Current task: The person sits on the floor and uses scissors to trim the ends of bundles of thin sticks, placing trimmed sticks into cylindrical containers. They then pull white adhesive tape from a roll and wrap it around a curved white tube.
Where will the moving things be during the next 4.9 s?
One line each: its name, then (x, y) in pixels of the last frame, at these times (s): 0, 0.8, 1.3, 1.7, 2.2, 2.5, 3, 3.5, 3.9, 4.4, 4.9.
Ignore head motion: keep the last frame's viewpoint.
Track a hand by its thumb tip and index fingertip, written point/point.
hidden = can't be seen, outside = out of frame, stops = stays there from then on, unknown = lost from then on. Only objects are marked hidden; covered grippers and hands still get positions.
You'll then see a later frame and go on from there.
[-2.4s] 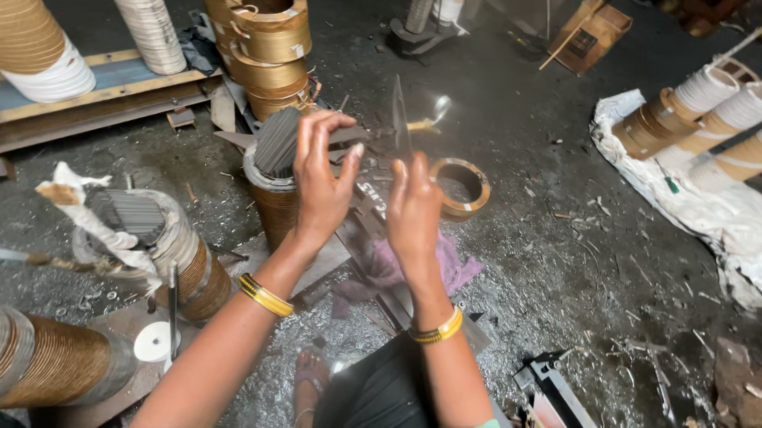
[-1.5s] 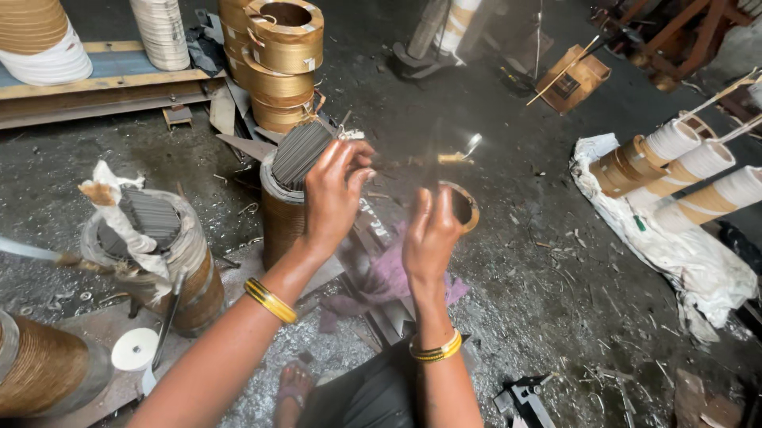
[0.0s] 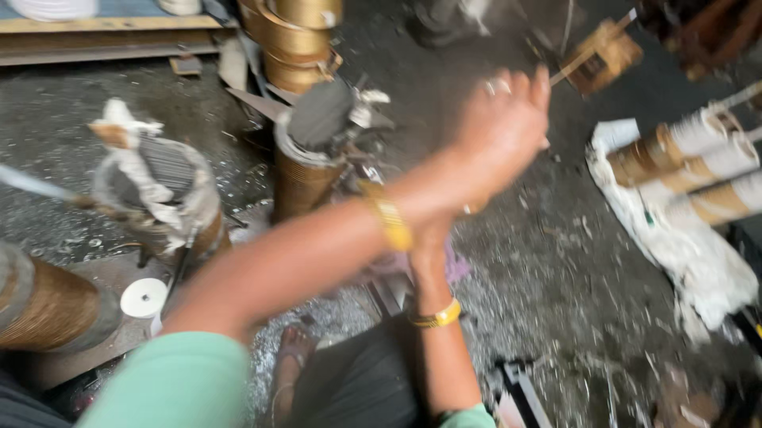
dark-bladed knife: hidden (432, 122) (428, 152) (429, 155) (429, 160) (412, 147) (410, 147) (402, 129) (416, 137) (410, 132) (391, 143)
paper-wrapped lead wire with white tip: hidden (446, 124) (442, 127) (390, 132) (450, 129) (445, 129) (448, 130) (442, 125) (434, 135) (435, 138) (427, 135)
left hand: (541, 120)/(532, 72) (521, 107)/(519, 107) (519, 109)/(520, 108) (505, 121)/(512, 97) (406, 141)/(404, 129) (388, 138)/(383, 136) (391, 141)/(387, 137) (410, 172)/(396, 162) (520, 133)/(517, 128) stops
right hand: (413, 181)/(422, 168) (405, 172)/(438, 144) (379, 217)/(422, 173) (400, 195)/(418, 173) (415, 180)/(410, 189) (406, 171)/(405, 176) (407, 168)/(409, 169) (390, 172)/(398, 166) (406, 160)/(421, 154) (395, 163)/(399, 169) (384, 163)/(388, 173)

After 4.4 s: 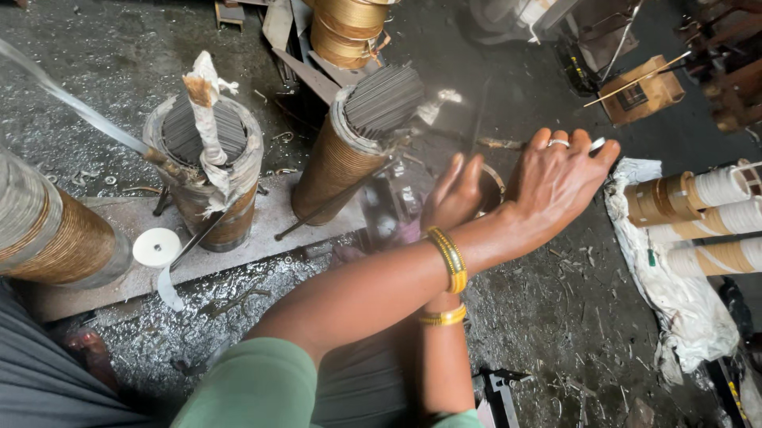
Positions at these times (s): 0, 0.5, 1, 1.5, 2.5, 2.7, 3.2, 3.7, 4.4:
dark-bladed knife: (476, 133) (452, 140) (460, 144) (460, 155) (434, 145) (436, 144) (435, 144) (431, 139) (406, 143)
paper-wrapped lead wire with white tip: (498, 144) (489, 138) (491, 140) (517, 146) stops
left hand: (592, 158)/(596, 150) (589, 154)/(593, 150) (583, 160)/(596, 147) (436, 137)/(436, 115) (423, 144)/(424, 134) (427, 145)/(426, 129) (429, 138)/(428, 129) (428, 139)/(427, 129) (384, 174)/(373, 174)
right hand: (454, 162)/(454, 169) (441, 160)/(441, 171) (452, 165)/(458, 165) (447, 178)/(444, 188) (430, 171)/(432, 180) (432, 172)/(434, 177) (430, 172)/(433, 173) (424, 166)/(427, 170) (410, 164)/(415, 170)

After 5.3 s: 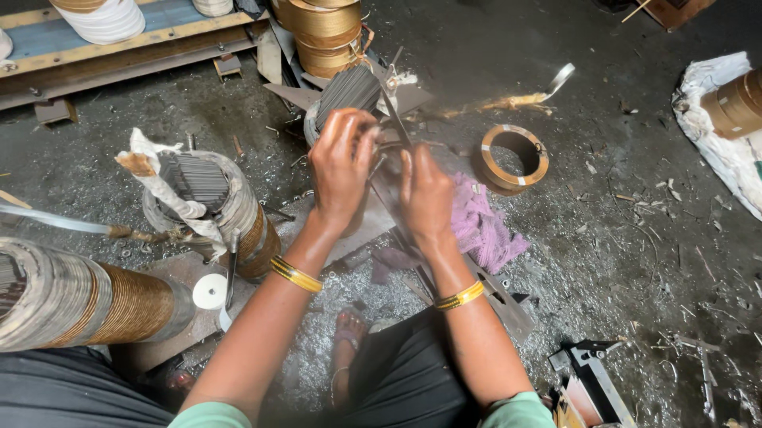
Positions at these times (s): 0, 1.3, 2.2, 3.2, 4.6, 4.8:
dark-bladed knife: (398, 125) (392, 130) (381, 127) (378, 130) (459, 131) (436, 128)
left hand: (378, 135)/(371, 121) (369, 132)/(367, 129) (364, 131)/(364, 130) (363, 137)/(361, 128) (375, 135)/(374, 118) (373, 132)/(369, 120)
right hand: (406, 155)/(412, 158) (394, 152)/(399, 154) (385, 155)/(391, 158) (382, 156)/(388, 156) (402, 141)/(420, 118) (388, 136)/(396, 124)

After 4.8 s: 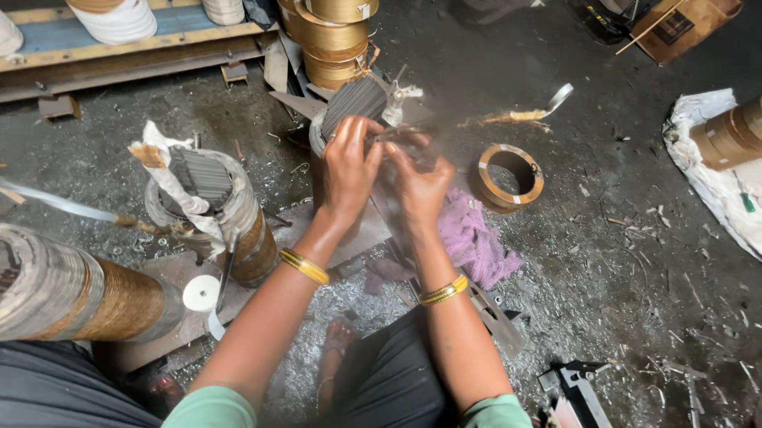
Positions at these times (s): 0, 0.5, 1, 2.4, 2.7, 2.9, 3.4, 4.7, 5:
dark-bladed knife: (438, 143) (428, 138) (428, 143) (495, 157) (510, 159) (511, 139) (546, 151) (416, 119) (432, 121)
paper-wrapped lead wire with white tip: (476, 121) (474, 121) (473, 128) (486, 124) (483, 127) (474, 123) (475, 128) (355, 123) (376, 37)
left hand: (376, 143)/(373, 132) (380, 142)/(378, 120) (379, 146)/(380, 125) (439, 133)/(444, 113) (438, 136)/(446, 120) (441, 132)/(446, 117) (468, 148)/(466, 98) (371, 9)/(356, 17) (350, 121)/(355, 110)
right hand: (391, 148)/(400, 137) (388, 143)/(395, 125) (393, 141)/(399, 127) (451, 133)/(451, 133) (474, 128)/(474, 124) (476, 118)/(482, 113) (510, 122)/(511, 122) (369, 132)/(383, 108) (381, 126)/(388, 115)

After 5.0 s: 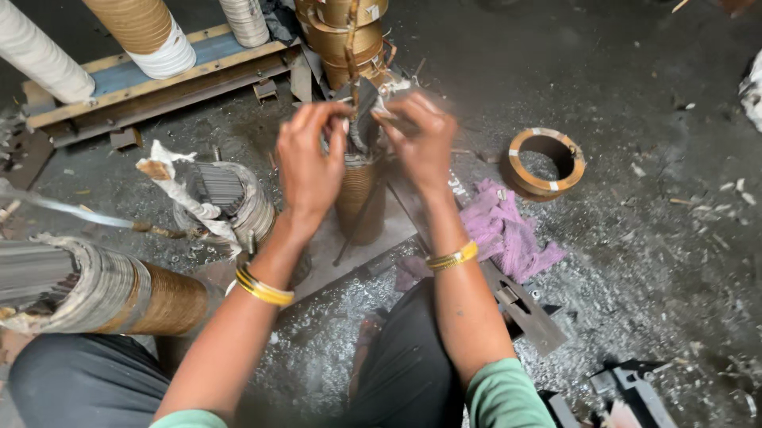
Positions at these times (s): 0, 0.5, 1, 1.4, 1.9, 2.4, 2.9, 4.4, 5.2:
dark-bladed knife: (433, 110) (458, 109) (490, 101) (521, 70) (519, 98) (412, 120) (407, 128) (403, 141) (451, 121)
small white cloth scrap: (388, 95) (386, 104) (405, 88) (413, 27) hidden hidden hidden hidden hidden
left hand: (344, 120)/(347, 109) (347, 192)/(352, 183) (354, 176)/(360, 165) (362, 157)/(364, 143) (388, 124)/(374, 106) (380, 112)/(373, 103) (376, 115)/(374, 103) (373, 122)/(370, 108) (382, 111)/(370, 110)
right hand: (381, 121)/(386, 109) (407, 133)/(412, 130) (444, 94)/(441, 94) (460, 49)/(451, 50) (506, 130)/(529, 120) (377, 151)/(380, 134) (375, 146)/(378, 140) (367, 152)/(373, 146) (415, 132)/(426, 132)

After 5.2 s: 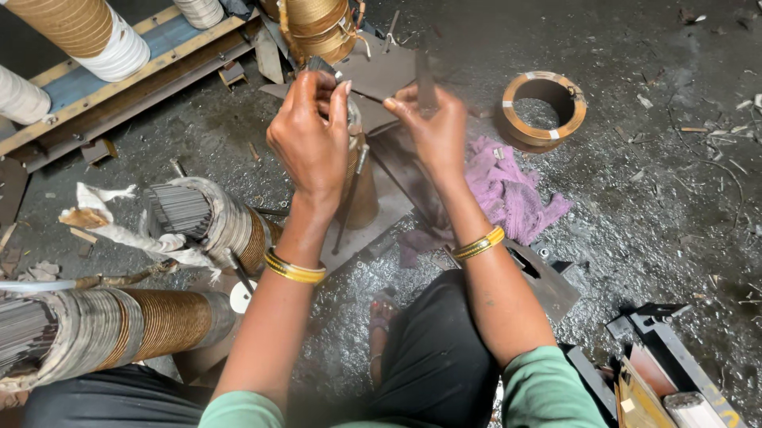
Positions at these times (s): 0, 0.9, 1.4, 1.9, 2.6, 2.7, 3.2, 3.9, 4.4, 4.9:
dark-bladed knife: (425, 86) (402, 71) (361, 81) (412, 99) (390, 183) (383, 193) (376, 220) stops
left hand: (344, 86)/(330, 88) (346, 99)/(337, 95) (348, 124)/(340, 112) (360, 101)/(347, 86) (356, 82)/(352, 77) (354, 84)/(351, 80) (272, 105)/(256, 84) (292, 111)/(291, 89) (298, 112)/(296, 90) (302, 109)/(300, 87)
right hand: (388, 102)/(401, 100) (419, 101)/(417, 90) (392, 103)/(392, 92) (403, 85)/(408, 69) (379, 201)/(386, 193) (379, 202)/(383, 195) (365, 113)/(377, 87) (353, 98)/(361, 92) (350, 91)/(359, 89) (455, 147)/(426, 175)

